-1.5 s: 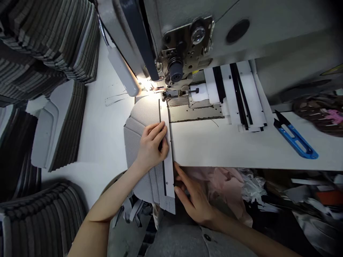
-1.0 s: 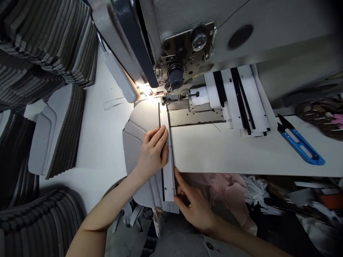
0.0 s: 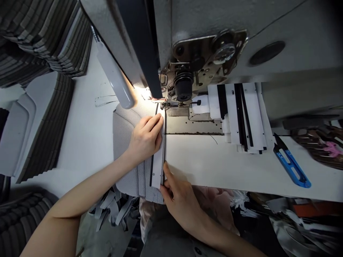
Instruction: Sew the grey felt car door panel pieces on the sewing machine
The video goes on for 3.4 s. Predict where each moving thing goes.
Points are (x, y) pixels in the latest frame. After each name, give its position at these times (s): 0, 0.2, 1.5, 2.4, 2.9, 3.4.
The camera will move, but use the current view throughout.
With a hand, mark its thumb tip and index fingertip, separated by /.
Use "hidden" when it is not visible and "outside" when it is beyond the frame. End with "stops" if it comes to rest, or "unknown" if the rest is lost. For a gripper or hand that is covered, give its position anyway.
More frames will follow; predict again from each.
short grey felt panel: (135, 148) (133, 141) (131, 122) (132, 115) (133, 111) (149, 103)
white strip with black edge: (159, 147) (160, 142) (160, 121) (161, 116) (161, 111) hidden
left hand: (159, 130)/(168, 118) (158, 133)/(168, 121) (158, 135)/(166, 123) (158, 125)/(162, 128) (155, 117)/(163, 118) (154, 117)/(159, 117)
right hand: (165, 182)/(161, 160) (162, 177)/(158, 156) (159, 154)/(160, 135) (164, 132)/(170, 111) (166, 120)/(172, 112) (164, 110)/(170, 110)

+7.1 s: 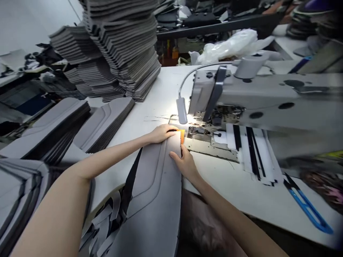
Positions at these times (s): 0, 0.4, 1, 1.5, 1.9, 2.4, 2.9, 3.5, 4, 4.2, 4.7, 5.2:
long grey felt panel: (155, 196) (158, 190) (166, 172) (166, 175) (165, 176) (164, 175) (162, 179) (163, 178) (165, 175) (164, 174) (164, 170) (165, 162)
black and orange leather panel: (155, 168) (190, 141) hidden hidden hidden hidden hidden hidden hidden hidden hidden hidden
long white strip with black edge: hidden hidden hidden hidden hidden hidden hidden (192, 187) (189, 185) (185, 184) (185, 174) (186, 164)
left hand: (176, 132)/(179, 130) (186, 137)/(182, 136) (190, 130)/(183, 129) (189, 137)/(192, 139) (187, 138)/(193, 139) (187, 136)/(193, 136) (186, 137)/(194, 136) (185, 134)/(190, 134) (189, 142)/(193, 142) (188, 143)/(193, 142) (193, 140)/(193, 142) (193, 137)/(194, 140)
right hand: (173, 150)/(176, 154) (187, 157)/(185, 164) (195, 148)/(190, 155) (193, 148)/(190, 154) (193, 149)/(189, 154) (225, 130)/(230, 129) (235, 125)/(234, 131) (196, 146)/(191, 148) (195, 150)/(190, 149) (190, 168)/(189, 151) (191, 161)/(190, 146) (190, 165)/(191, 149)

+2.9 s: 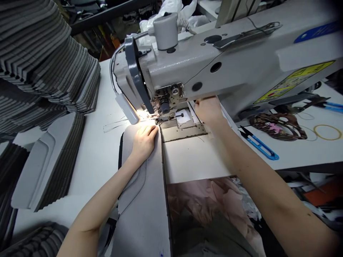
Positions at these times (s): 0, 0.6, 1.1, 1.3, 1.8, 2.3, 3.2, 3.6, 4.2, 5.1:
long grey felt panel: (144, 191) (142, 192) (142, 188) (142, 186) (141, 181) (140, 172) (140, 156) (137, 148) (135, 142) (134, 137)
long white strip with black edge: hidden (174, 184) (170, 183) (167, 184) (164, 173) (162, 162) (161, 148) (160, 143) (159, 135) (158, 128)
left hand: (152, 134)/(160, 129) (149, 132)/(154, 130) (156, 138)/(161, 136) (156, 139)/(160, 136) (159, 134)/(161, 136) (158, 131)/(161, 133) (160, 135)/(161, 139) (158, 130)/(159, 134) (160, 135)/(161, 138) (160, 136)/(161, 138)
right hand: (190, 103)/(192, 108) (163, 140)/(160, 144) (165, 144)/(161, 144) (166, 164)/(161, 146) (166, 156)/(160, 141) (166, 161)/(162, 144) (168, 159)/(160, 142) (164, 162)/(163, 145) (163, 151)/(165, 131) (164, 140)/(168, 120)

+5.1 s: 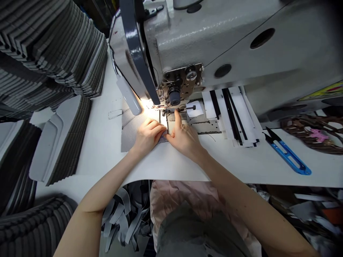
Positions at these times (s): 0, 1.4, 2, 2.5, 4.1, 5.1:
long grey felt panel: (137, 127) (135, 122) (135, 116) (133, 115) hidden hidden
long white strip with black edge: (163, 120) (163, 118) (160, 113) hidden hidden hidden
left hand: (164, 128)/(165, 130) (159, 123)/(166, 121) (156, 121)/(163, 120) (157, 116)/(161, 118) unknown
right hand: (169, 134)/(176, 110) (175, 135)/(166, 134) (173, 127)/(164, 120) (173, 129)/(166, 127) unknown

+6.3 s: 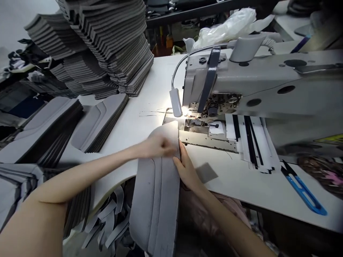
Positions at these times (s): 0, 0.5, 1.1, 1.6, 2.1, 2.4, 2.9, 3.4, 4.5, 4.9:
short grey felt panel: (156, 189) (158, 186) (156, 171) (162, 165) (166, 162) (166, 164) (168, 170) (166, 172) (166, 167) (166, 164)
left hand: (175, 149)/(169, 157) (179, 132)/(178, 129) (179, 131)/(179, 129) (183, 129)/(180, 126) unknown
right hand: (173, 155)/(175, 138) (173, 171)/(180, 149) (174, 168)/(172, 150) (178, 166)/(176, 148) (183, 160)/(181, 143) (183, 159)/(181, 143) (216, 134)/(213, 135) (252, 128)/(246, 131) (181, 206)/(176, 202) (186, 203)/(182, 203)

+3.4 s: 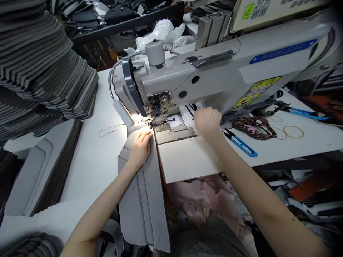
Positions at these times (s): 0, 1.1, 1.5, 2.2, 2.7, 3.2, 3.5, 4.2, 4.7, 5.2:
short grey felt panel: (143, 187) (140, 184) (140, 180) (141, 173) (140, 171) (138, 165) (137, 159) (133, 149) (132, 141) (132, 137)
white strip with black edge: hidden (158, 177) (159, 175) (158, 165) (158, 164) (156, 159) (155, 154) (154, 147) (153, 140) (152, 136)
left hand: (147, 141)/(154, 136) (150, 142)/(156, 135) (151, 141)/(155, 141) (153, 156)/(158, 151) (156, 159)/(160, 152) (152, 151)/(158, 144) (152, 145)/(157, 140) (150, 140)/(156, 136) stops
right hand: (196, 114)/(195, 118) (165, 214)/(160, 214) (174, 206)/(169, 209) (167, 194)/(171, 200) (170, 195)/(162, 174) (165, 193)/(158, 170) (162, 192)/(156, 167) (157, 173)/(154, 157) (156, 161)/(153, 147) (155, 153)/(154, 135)

